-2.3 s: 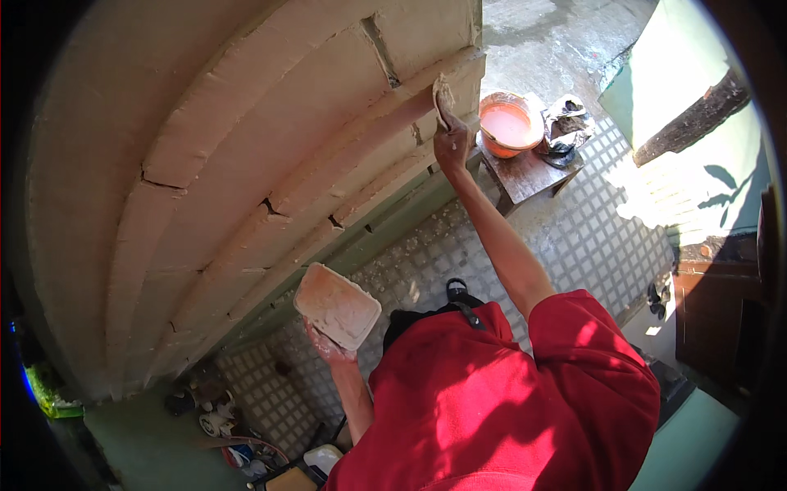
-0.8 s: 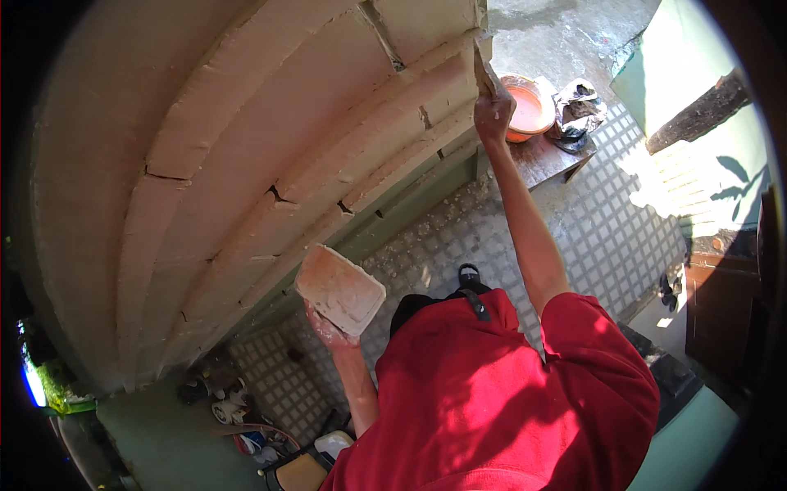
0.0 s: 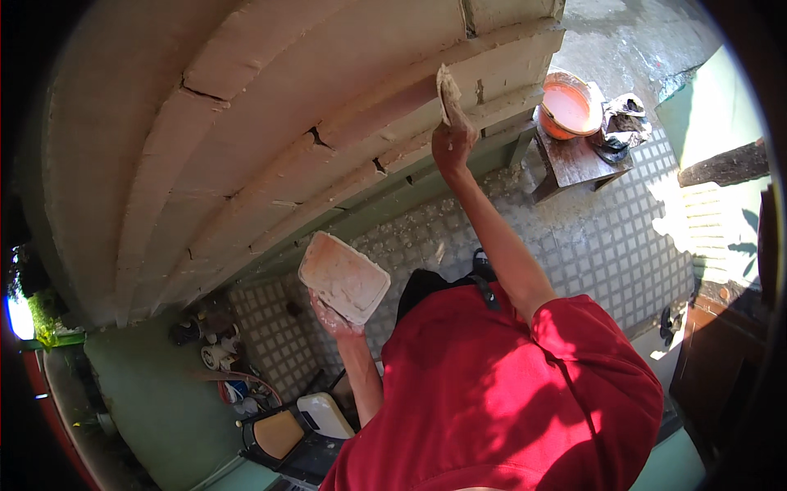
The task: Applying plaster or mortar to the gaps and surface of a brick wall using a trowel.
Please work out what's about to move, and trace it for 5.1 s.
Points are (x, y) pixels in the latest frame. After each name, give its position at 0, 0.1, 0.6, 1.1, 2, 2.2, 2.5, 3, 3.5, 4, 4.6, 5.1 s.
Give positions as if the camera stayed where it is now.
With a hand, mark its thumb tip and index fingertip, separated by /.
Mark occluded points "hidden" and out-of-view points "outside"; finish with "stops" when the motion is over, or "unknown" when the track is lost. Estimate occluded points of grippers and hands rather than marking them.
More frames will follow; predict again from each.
white rectangular plastic tub: (344, 279) (344, 277) (346, 288) (341, 293) (341, 286) (348, 279) (351, 274) (354, 266) (355, 270) (390, 224) (404, 238) (418, 243)
plaster-covered flat scraper: (450, 97) (402, 125) (451, 97) (451, 127) (569, 65) (540, 54) (509, 73) (481, 88) (499, 77) (483, 155) (422, 226) (420, 247)
left hand: (310, 288)/(317, 264) (310, 288)/(318, 264) (311, 300)/(318, 277) (309, 307)/(315, 283) (307, 299)/(315, 276) (314, 289)/(324, 265) unknown
right hand: (447, 123)/(443, 90) (411, 149)/(401, 116) (443, 123)/(440, 95) (448, 149)/(446, 143) (554, 82)/(552, 74) (529, 71)/(527, 68) (517, 83)/(513, 69) (501, 93)/(495, 76) (501, 90)/(498, 84) (522, 221)/(527, 188) (429, 227)/(433, 198) (433, 246)/(438, 218)

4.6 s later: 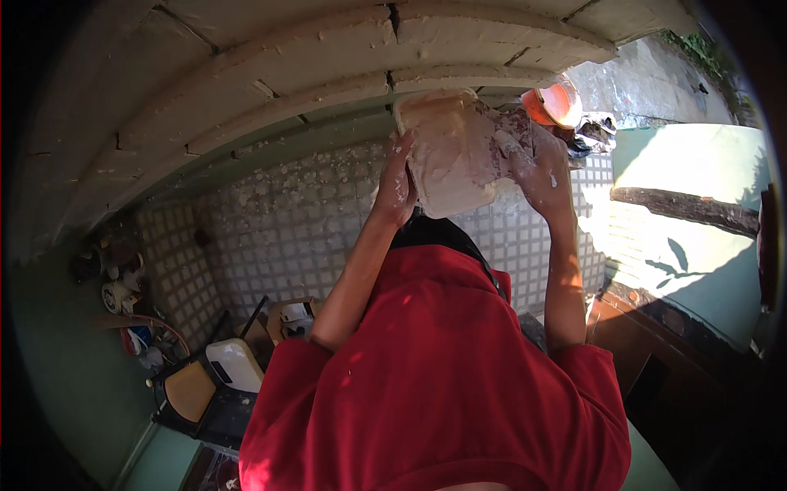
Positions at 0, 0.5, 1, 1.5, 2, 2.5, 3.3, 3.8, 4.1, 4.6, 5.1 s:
white rectangular plastic tub: (444, 153) (454, 163) (496, 147) (538, 144) (555, 120) (578, 96) (578, 87) (531, 113) (516, 115) (505, 130) (495, 131)
plaster-covered flat scraper: (489, 145) (468, 167) (513, 146) (547, 148) (589, 125) (611, 105) (635, 42) (606, 16) (578, 4) (592, 19) (620, 33)
left hand: (407, 134)/(419, 124) (418, 144)/(432, 136) (467, 127)/(467, 119) (523, 120)/(517, 116) (537, 92)/(541, 95) (565, 65)/(565, 71) (558, 57)/(560, 60) (508, 92)/(508, 91) (495, 97)/(491, 93) (483, 112)/(480, 105) (469, 116)/(467, 107)
right hand: (505, 148)/(508, 124) (490, 168)/(495, 144) (531, 142)/(534, 124) (555, 139)/(547, 131) (599, 123)/(589, 121) (621, 113)/(612, 106) (637, 53)/(637, 44) (591, 25)/(602, 12) (568, 28)/(576, 6) (576, 26)/(586, 16) (606, 41)/(614, 30)

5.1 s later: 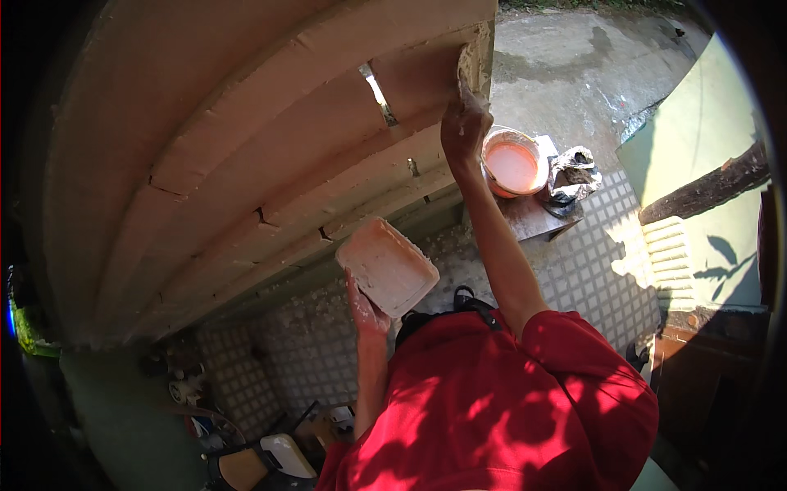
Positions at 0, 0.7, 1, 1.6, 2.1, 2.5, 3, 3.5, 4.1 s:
plaster-covered flat scraper: (467, 74) (447, 88) (459, 85) (476, 47) (486, 36) (458, 58) (464, 79) (481, 77) (449, 62)
right hand: (457, 99)/(459, 76) (441, 110)/(443, 103) (457, 104)/(459, 76) (471, 73)/(467, 48) (479, 64)/(482, 39) (464, 85)/(463, 58) (466, 110)/(465, 79) (480, 93)/(481, 69) (452, 90)/(444, 68)

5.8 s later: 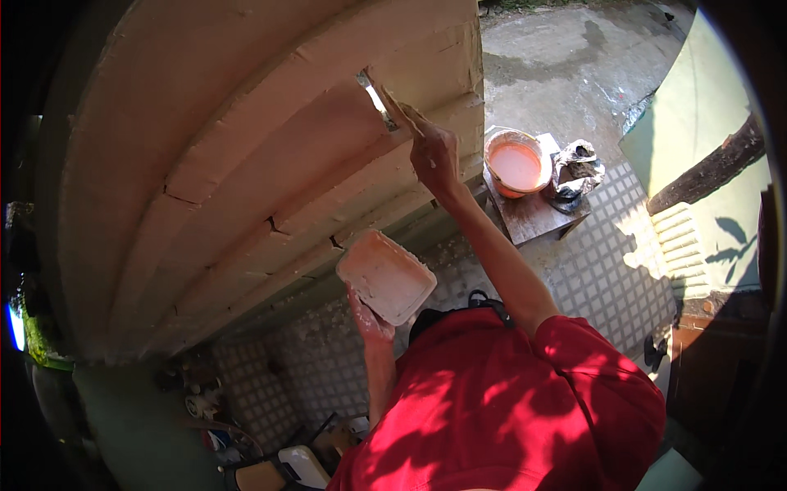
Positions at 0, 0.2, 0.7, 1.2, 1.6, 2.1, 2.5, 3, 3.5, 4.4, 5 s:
white rectangular plastic tub: (386, 276) (385, 279) (385, 279) (365, 286) (350, 291) (324, 302) (314, 308) (312, 321) (299, 328) (307, 319) (308, 318)
plaster-covered flat scraper: (392, 104) (465, 59) (417, 71) (412, 107) (372, 97) (349, 109) (290, 149) (369, 132) (249, 205) (295, 167) (270, 175)
right hand: (420, 135)/(405, 106) (464, 90)/(455, 59) (426, 97)/(415, 74) (413, 125)/(410, 125) (360, 134)/(365, 111) (327, 124)/(348, 90) (272, 179)/(275, 144) (351, 164)/(355, 142) (255, 226)/(254, 194) (319, 185)/(300, 157) (298, 194)/(279, 166)

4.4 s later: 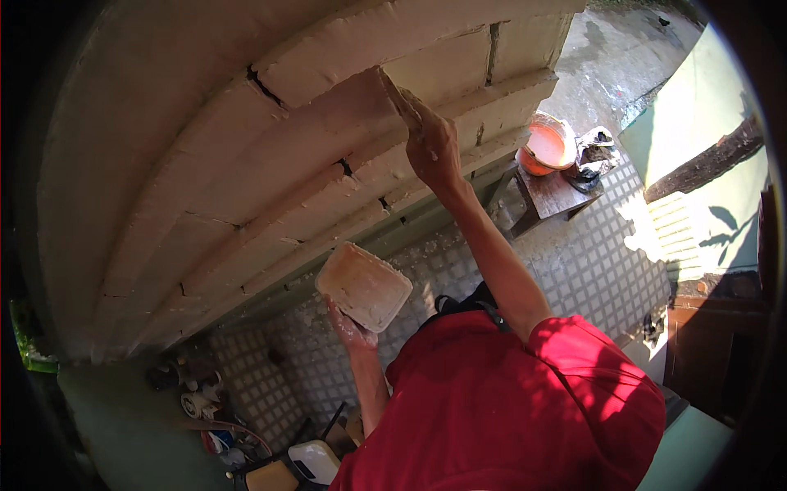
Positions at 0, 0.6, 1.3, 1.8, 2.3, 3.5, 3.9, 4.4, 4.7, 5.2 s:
white rectangular plastic tub: (364, 286) (366, 285) (368, 283) (378, 282) hidden (375, 290) (369, 295) (389, 295) (380, 285) (351, 288)
plaster-covered flat scraper: (400, 99) (370, 102) (490, 57) (395, 98) (350, 116) (408, 99) (418, 76) (449, 75) (394, 110) (366, 103)
right hand: (424, 122)/(409, 90) (400, 128)/(386, 93) (483, 83)/(478, 60) (412, 126)/(402, 92) (369, 148)/(354, 110) (424, 109)/(412, 86) (428, 99)/(417, 70) (450, 104)/(441, 78) (420, 127)/(407, 102) (380, 129)/(366, 101)

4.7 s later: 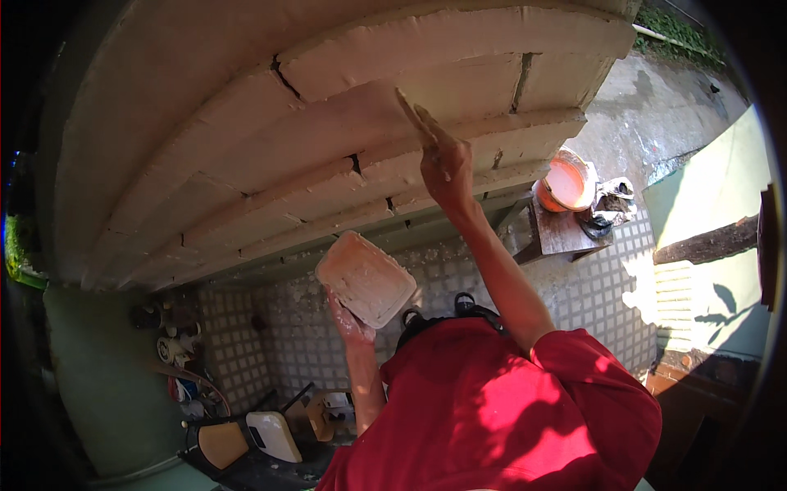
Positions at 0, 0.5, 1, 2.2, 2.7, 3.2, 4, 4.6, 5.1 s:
white rectangular plastic tub: (365, 280) (338, 275) (326, 278) hidden hidden (358, 254) (368, 252) (367, 258) (377, 255)
plaster-covered flat scraper: (414, 117) (388, 104) (366, 125) (383, 112) (473, 88) (420, 174) (366, 249) (400, 236) (386, 242)
left hand: (326, 288)/(339, 269) (300, 281)/(314, 263) (286, 283)/(302, 264) unknown
right hand: (436, 139)/(429, 111) (396, 132)/(389, 102) (371, 153)/(363, 124) (402, 142)/(392, 111) (465, 102)/(466, 83) (434, 181)/(424, 165) (375, 248)/(372, 225) (404, 242)/(402, 211) (396, 252)/(390, 213)

